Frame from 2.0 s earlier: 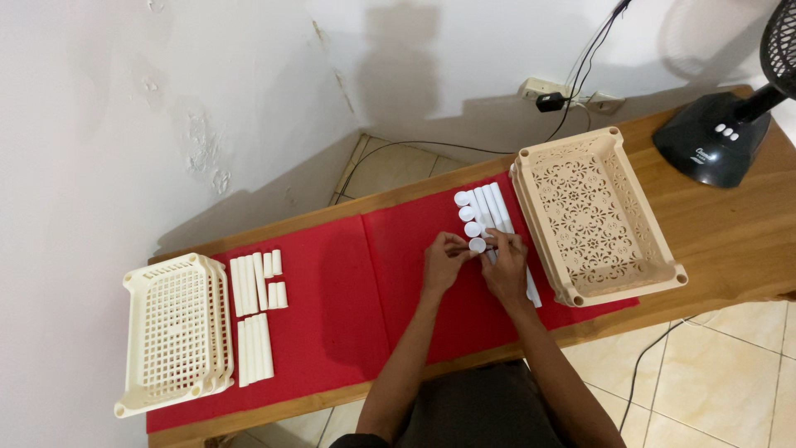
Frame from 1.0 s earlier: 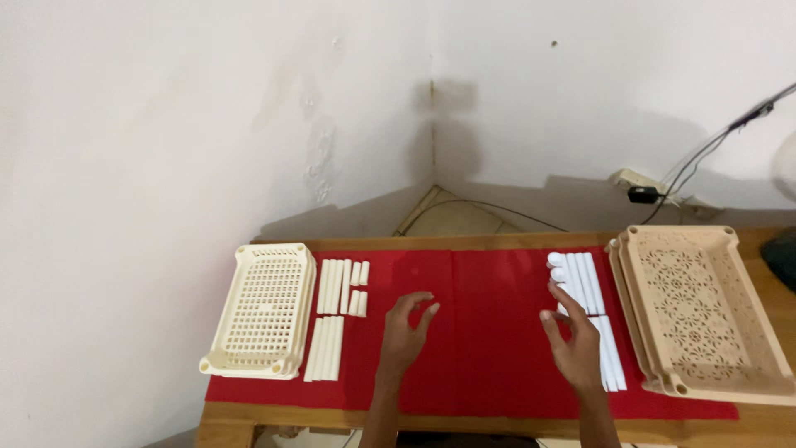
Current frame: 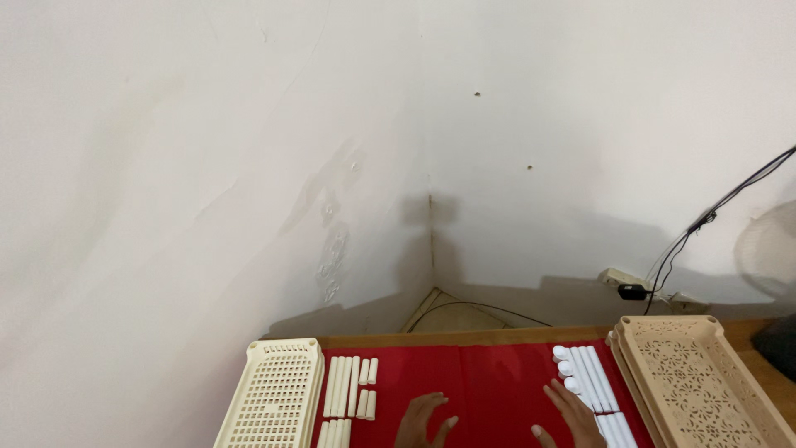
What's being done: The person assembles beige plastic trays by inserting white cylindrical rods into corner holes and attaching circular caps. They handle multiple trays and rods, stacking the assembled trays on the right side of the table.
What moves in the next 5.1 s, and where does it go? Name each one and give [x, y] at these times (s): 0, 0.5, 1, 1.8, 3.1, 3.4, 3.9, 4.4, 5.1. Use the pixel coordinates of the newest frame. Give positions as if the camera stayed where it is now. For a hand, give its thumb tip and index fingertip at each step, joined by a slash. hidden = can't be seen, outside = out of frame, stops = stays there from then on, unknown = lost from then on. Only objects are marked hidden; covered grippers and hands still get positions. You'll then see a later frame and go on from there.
left hand: [453, 418]/[444, 401] [463, 423]/[452, 403] [466, 425]/[454, 407] [466, 422]/[457, 404] [447, 407]/[448, 404] [459, 404]/[456, 397] [461, 388]/[452, 367] [462, 375]/[454, 351] [452, 366]/[445, 344]
right hand: [530, 422]/[543, 380] [531, 412]/[534, 387] [525, 411]/[527, 391] [508, 413]/[515, 373] [538, 386]/[523, 379] [532, 401]/[530, 384] [507, 392]/[516, 354] [507, 382]/[515, 342] [522, 371]/[526, 338]

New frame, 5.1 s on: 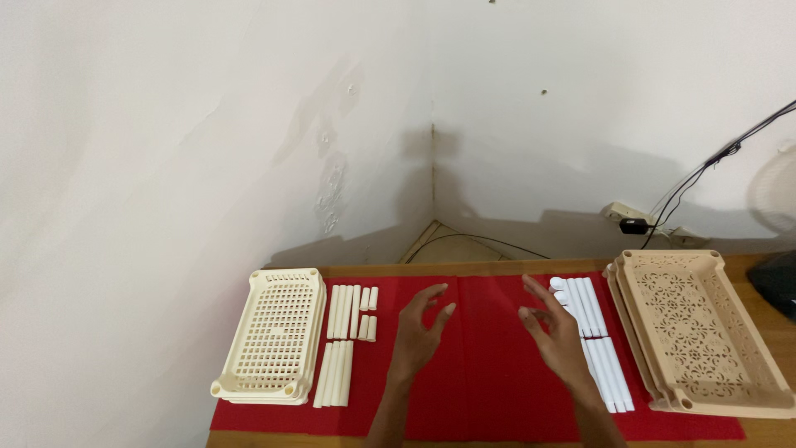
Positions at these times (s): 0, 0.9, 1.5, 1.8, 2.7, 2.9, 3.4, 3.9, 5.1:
left hand: [453, 306]/[446, 286] [459, 351]/[454, 339] [461, 352]/[456, 339] [464, 345]/[459, 331] [466, 340]/[462, 325] [464, 341]/[460, 326] [460, 342]/[454, 330] [457, 347]/[452, 334] [441, 325]/[450, 313]
right hand: [521, 311]/[526, 281] [509, 354]/[513, 324] [500, 363]/[504, 326] [503, 356]/[508, 319] [509, 344]/[513, 309] [507, 347]/[511, 310] [511, 351]/[517, 315] [507, 358]/[512, 322] [545, 333]/[529, 305]

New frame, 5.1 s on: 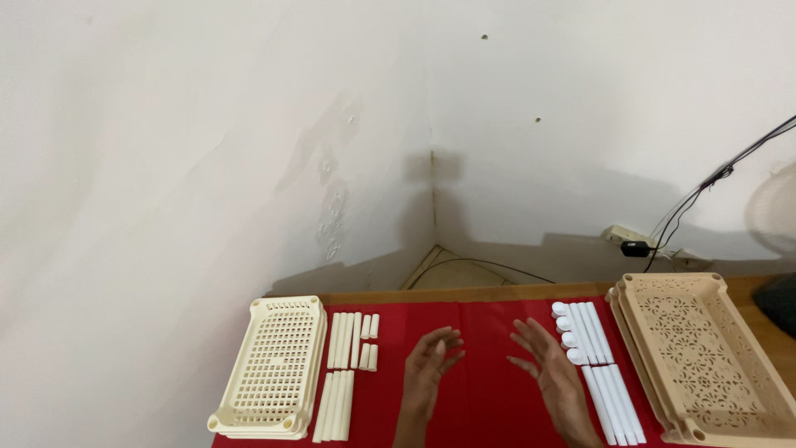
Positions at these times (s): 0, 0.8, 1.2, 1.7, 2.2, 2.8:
left hand: [442, 342]/[451, 330] [422, 364]/[436, 359] [423, 363]/[435, 359] [447, 365]/[451, 361] [459, 370]/[459, 363] [464, 376]/[462, 369]
right hand: [546, 350]/[530, 322] [576, 361]/[543, 354] [562, 358]/[540, 346] [531, 365]/[523, 343] [519, 378]/[516, 344] [510, 388]/[512, 351]

